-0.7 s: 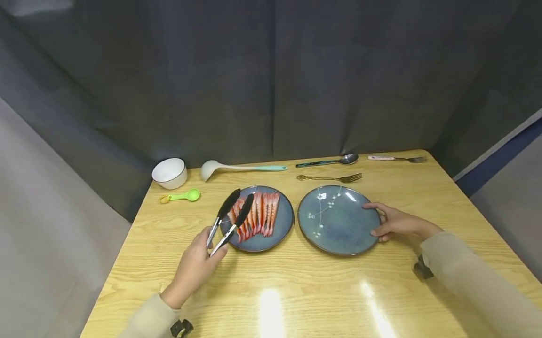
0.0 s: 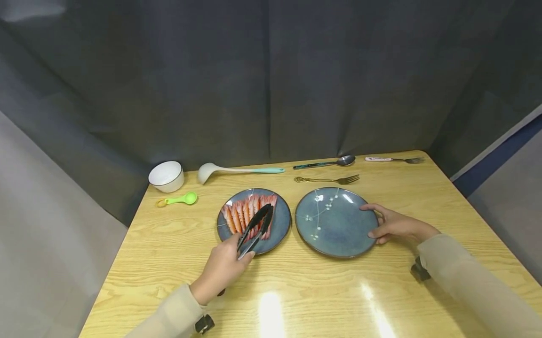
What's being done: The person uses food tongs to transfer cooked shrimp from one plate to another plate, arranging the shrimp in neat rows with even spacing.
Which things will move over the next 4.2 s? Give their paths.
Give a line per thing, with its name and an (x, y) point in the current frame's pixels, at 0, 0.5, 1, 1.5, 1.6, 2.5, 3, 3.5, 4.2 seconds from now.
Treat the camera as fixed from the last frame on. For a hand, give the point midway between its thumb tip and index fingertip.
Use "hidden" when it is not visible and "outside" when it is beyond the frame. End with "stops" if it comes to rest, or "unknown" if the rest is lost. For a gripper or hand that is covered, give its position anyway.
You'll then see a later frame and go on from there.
black-tipped metal tongs: (252, 237) (255, 237) (255, 238) (270, 232) (279, 232) (288, 232) (272, 226) (250, 233) (254, 235)
cooked red shrimp: (272, 215) (272, 215) (271, 216) (292, 209) (301, 210) (317, 208) stops
left hand: (257, 240) (259, 242) (259, 244) (278, 237) (286, 237) (298, 238) (277, 228) (254, 237) (259, 240)

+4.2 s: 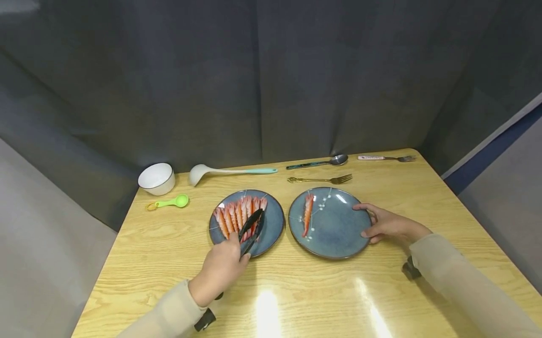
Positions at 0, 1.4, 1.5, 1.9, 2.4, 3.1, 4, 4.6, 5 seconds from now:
black-tipped metal tongs: (246, 238) (296, 238) (296, 238) (299, 237) (297, 236) (294, 237) (247, 240) (245, 239) (258, 240)
cooked red shrimp: (258, 218) (318, 217) (318, 217) (321, 216) (317, 214) stops
cooked red shrimp: (259, 215) (259, 215) (259, 215) (259, 215) (259, 215) (259, 215) (259, 215) (256, 218) (279, 213)
left hand: (252, 243) (303, 243) (302, 243) (305, 243) (302, 241) (299, 244) (250, 250) (251, 249) (266, 245)

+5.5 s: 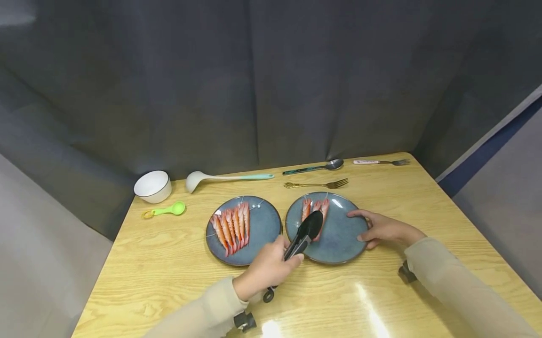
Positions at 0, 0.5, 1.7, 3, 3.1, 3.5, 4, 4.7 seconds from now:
black-tipped metal tongs: (298, 244) (296, 244) (237, 239) (243, 241) (251, 239) (285, 234) (305, 238) (305, 238)
cooked red shrimp: (246, 223) (246, 223) (246, 223) (261, 221) (271, 218) (306, 217) (325, 223) (323, 223)
left hand: (304, 251) (301, 250) (245, 241) (251, 242) (259, 242) (291, 241) (309, 243) (310, 242)

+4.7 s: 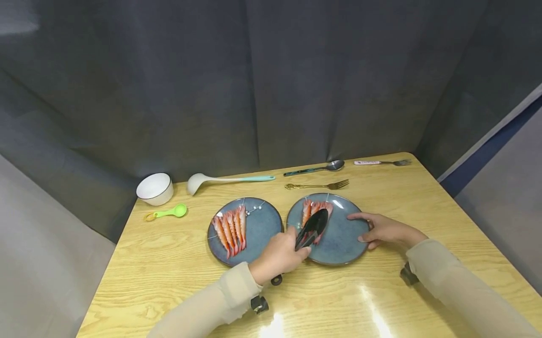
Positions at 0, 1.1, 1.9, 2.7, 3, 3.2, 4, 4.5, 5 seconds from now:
black-tipped metal tongs: (306, 238) (314, 250) (315, 248) (274, 238) (230, 242) (228, 246) (230, 245) (259, 237) (309, 236)
cooked red shrimp: (243, 226) (243, 226) (243, 226) (243, 226) (243, 226) (243, 226) (243, 228) (280, 218) (333, 223)
left hand: (311, 243) (314, 256) (315, 255) (280, 244) (238, 245) (234, 248) (236, 246) (266, 241) (314, 241)

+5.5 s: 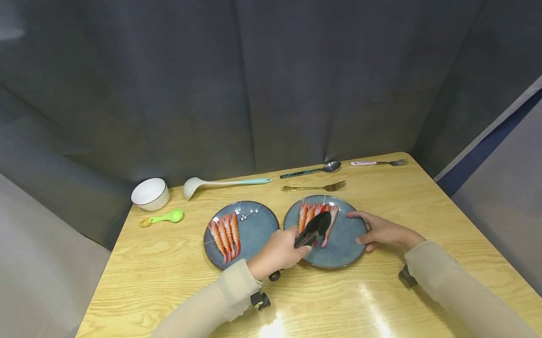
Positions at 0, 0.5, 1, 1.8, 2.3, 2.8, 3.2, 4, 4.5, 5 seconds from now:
black-tipped metal tongs: (306, 239) (292, 235) (233, 239) (227, 251) (218, 257) (224, 251) (228, 248) (310, 244) (310, 241) (309, 239)
cooked red shrimp: (235, 232) (235, 232) (235, 232) (237, 236) (240, 235) (242, 236) (251, 232) (336, 232) stops
left hand: (311, 243) (299, 241) (242, 240) (233, 251) (224, 258) (233, 252) (238, 254) (315, 249) (317, 246) (314, 244)

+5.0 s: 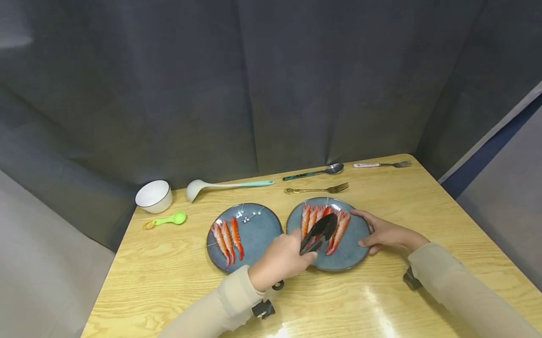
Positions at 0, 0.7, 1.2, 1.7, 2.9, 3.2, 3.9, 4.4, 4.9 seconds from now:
black-tipped metal tongs: (312, 241) (319, 253) (325, 254) (267, 242) (221, 256) (220, 255) (297, 248) (313, 250) (312, 245)
cooked red shrimp: (236, 237) (236, 237) (236, 237) (236, 237) (246, 233) (245, 233) (328, 226) (348, 231) (343, 227)
left hand: (316, 246) (325, 255) (328, 257) (276, 247) (232, 257) (230, 258) (299, 254) (315, 256) (316, 250)

